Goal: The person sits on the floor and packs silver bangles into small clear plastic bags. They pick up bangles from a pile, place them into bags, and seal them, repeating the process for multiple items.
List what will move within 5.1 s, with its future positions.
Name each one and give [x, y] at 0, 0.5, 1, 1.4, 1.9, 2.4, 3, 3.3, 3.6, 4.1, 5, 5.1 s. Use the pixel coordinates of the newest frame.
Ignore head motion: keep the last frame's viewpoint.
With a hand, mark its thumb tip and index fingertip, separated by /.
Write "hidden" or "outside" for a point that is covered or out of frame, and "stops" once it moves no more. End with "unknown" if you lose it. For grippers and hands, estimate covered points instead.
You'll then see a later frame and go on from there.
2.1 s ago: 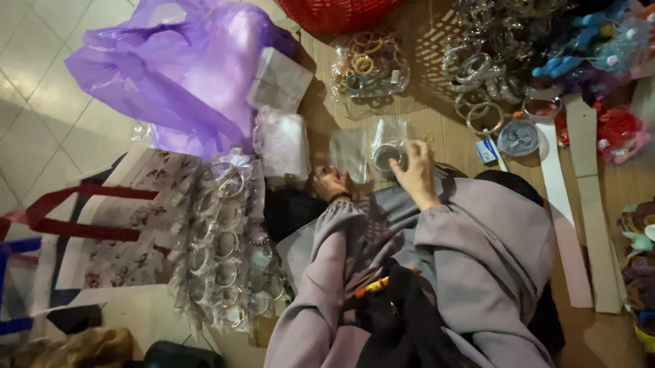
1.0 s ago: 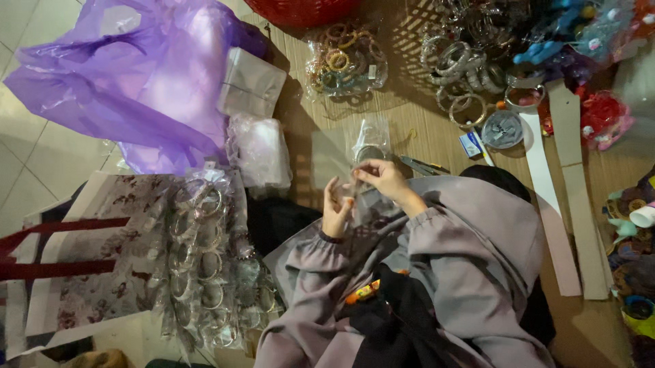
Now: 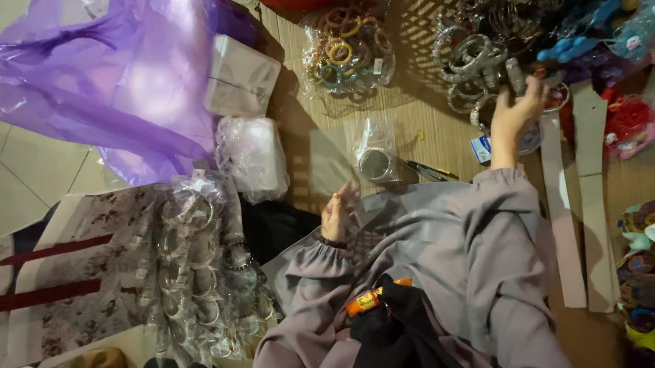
wide textured silver bangle: [515, 78] [481, 120] [441, 164] [405, 195] [420, 183] [420, 192] [404, 211] [395, 216] [395, 222] [406, 227] [398, 247] [399, 245]
small clear plastic bag: [351, 202] [352, 210] [351, 233] [362, 229] [370, 230] [371, 236] [374, 232] [368, 237] [369, 237] [372, 241] [376, 252] [377, 250]
left hand: [335, 195]/[349, 182] [335, 197]/[347, 189] [343, 226]/[355, 215] [368, 238]/[369, 229] [373, 240]/[371, 234] [374, 253]/[365, 238] [374, 249]/[367, 237] [374, 251]/[366, 237] [372, 251]/[365, 237] [378, 258]/[370, 243] [370, 260]/[372, 247] [372, 259]/[374, 247]
right hand: [510, 84]/[522, 77] [479, 104]/[466, 90] [426, 155]/[409, 135] [421, 180]/[424, 166] [436, 176]/[438, 157] [429, 184]/[433, 167] [422, 204]/[428, 184] [411, 220]/[430, 193] [410, 224]/[425, 203] [426, 218]/[431, 206] [415, 236]/[410, 227] [421, 234]/[414, 225]

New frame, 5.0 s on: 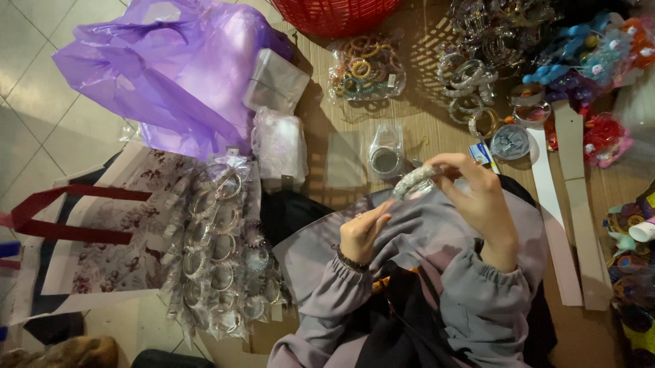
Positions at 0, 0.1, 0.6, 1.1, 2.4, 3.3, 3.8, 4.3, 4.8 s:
wide textured silver bangle: [416, 184] [417, 182] [423, 190] [416, 189] [426, 220] [390, 206] [397, 225] [397, 222] [385, 187]
small clear plastic bag: [393, 209] [394, 209] [405, 224] [407, 220] [422, 238] [395, 233] [398, 239] [398, 229] [386, 194]
left hand: [388, 216]/[390, 203] [389, 216]/[391, 205] [397, 219]/[410, 214] [397, 206]/[409, 189] [426, 218]/[419, 180] [367, 190]/[376, 184] [377, 188]/[379, 191] [399, 176]/[403, 173] [394, 147]/[400, 147]
right hand: [430, 177]/[427, 164] [435, 174]/[430, 161] [438, 182]/[435, 166] [426, 175]/[417, 162] [421, 203]/[426, 202] [391, 167]/[395, 180] [383, 192]/[379, 198] [399, 201]/[395, 200] [394, 159]/[404, 170]

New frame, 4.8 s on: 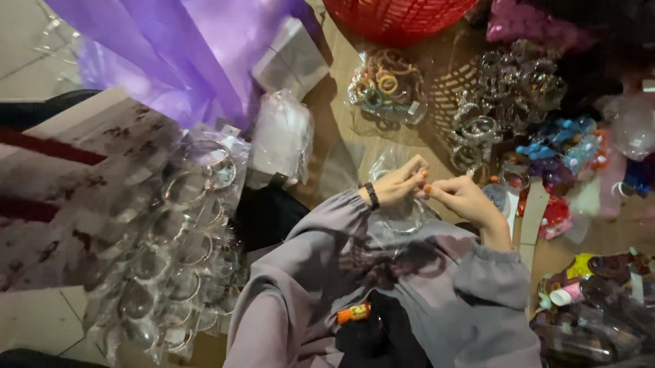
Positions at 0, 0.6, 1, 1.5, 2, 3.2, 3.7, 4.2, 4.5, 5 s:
wide textured silver bangle: [402, 214] [386, 186] [377, 189] [380, 161] [390, 159] [398, 174] [400, 168] [407, 140] stops
small clear plastic bag: [401, 221] [389, 195] [383, 195] [391, 166] [393, 163] [401, 162] [402, 157] [409, 128] stops
wide textured silver bangle: [479, 128] [479, 128] [479, 128] [479, 128] [479, 128] [479, 128] [479, 128] [479, 128] [479, 128] [487, 114]
left hand: [424, 175]/[425, 175] [416, 162]/[415, 163] [412, 160]/[412, 156] [401, 144]/[407, 141] [395, 137]/[399, 137] [395, 156]/[387, 168] [395, 179]/[382, 167] [393, 159]/[380, 141] [335, 152]/[327, 144] [339, 145]/[340, 147]
right hand: [427, 191]/[434, 206] [412, 188]/[409, 184] [405, 177]/[401, 183] [426, 145]/[426, 147] [417, 143]/[414, 142] [419, 167]/[414, 164] [397, 163]/[414, 153] [403, 141]/[425, 127] [441, 139]/[456, 131] [480, 126]/[502, 120]

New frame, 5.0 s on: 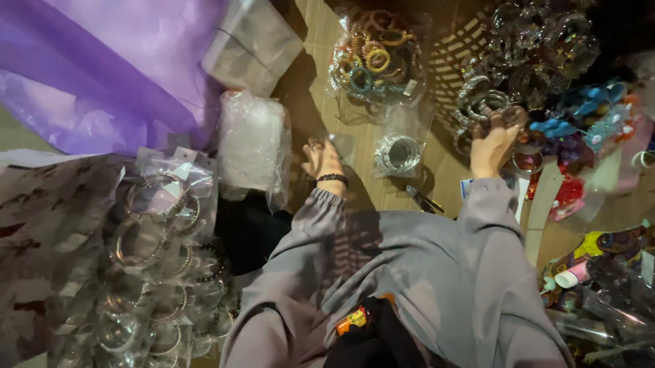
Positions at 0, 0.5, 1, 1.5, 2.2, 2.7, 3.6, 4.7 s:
wide textured silver bangle: [488, 104] [483, 123] [477, 138] [453, 168] [413, 181] [414, 180] [476, 169] [434, 173]
small clear plastic bag: [334, 156] [334, 157] [334, 158] [365, 152] [386, 183] [387, 183] [397, 185] [399, 198]
left hand: [324, 146]/[325, 146] [331, 150]/[334, 150] [333, 151]/[325, 126] [382, 152]/[375, 136] [403, 165]/[405, 160] [398, 165]/[408, 164] [406, 179]/[409, 167] [402, 175]/[401, 196]
right hand: [480, 116]/[505, 108] [489, 140]/[488, 137] [481, 154]/[479, 154] [470, 165]/[454, 167] [427, 173]/[415, 164] [423, 175]/[421, 167] [501, 161]/[500, 141] [442, 160]/[434, 146]

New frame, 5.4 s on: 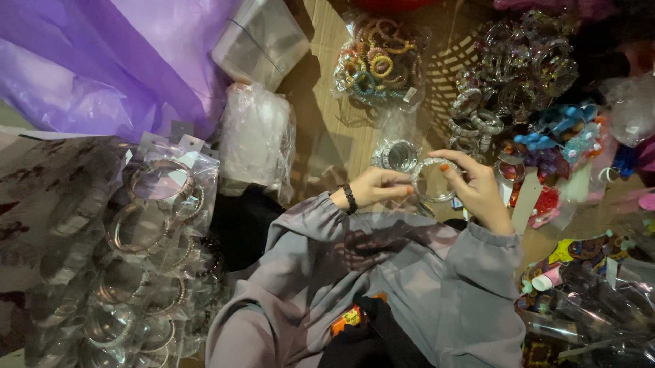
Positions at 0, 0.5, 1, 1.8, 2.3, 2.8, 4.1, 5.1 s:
wide textured silver bangle: [436, 180] [427, 187] [421, 189] [417, 185] [414, 172] [417, 175] [413, 183] [408, 176]
small clear plastic bag: [403, 203] [399, 206] [387, 216] [383, 223] [390, 218] [385, 220] stops
left hand: [410, 191]/[418, 183] [409, 194]/[413, 186] [414, 200]/[425, 185] [412, 207]/[424, 156] [412, 187]/[417, 140] [409, 186]/[420, 152] [413, 184]/[423, 157] [419, 190]/[419, 153]
right hand: [441, 167]/[432, 154] [428, 168]/[417, 158] [423, 177]/[420, 163] [439, 164]/[427, 166] [440, 183]/[443, 172] [435, 186]/[448, 176] [432, 192]/[443, 176] [418, 185]/[423, 173]

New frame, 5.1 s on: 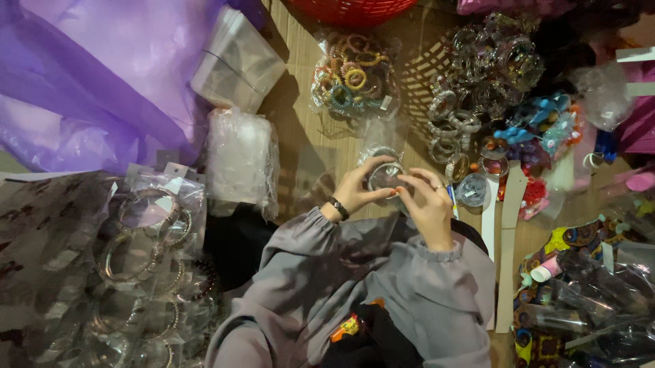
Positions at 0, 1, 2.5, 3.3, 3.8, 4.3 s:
wide textured silver bangle: [386, 181] [386, 195] [389, 191] [384, 195] [378, 194] [381, 187]
left hand: [397, 194]/[394, 158] [391, 193]/[397, 170] [391, 184]/[394, 183] [383, 191]/[377, 190] [381, 190]/[371, 182] [386, 181]/[389, 164]
right hand: [397, 189]/[400, 176] [401, 199]/[403, 195] [398, 194]/[403, 191] [390, 198]/[393, 201] [390, 194]/[392, 193] [384, 194]/[397, 181]

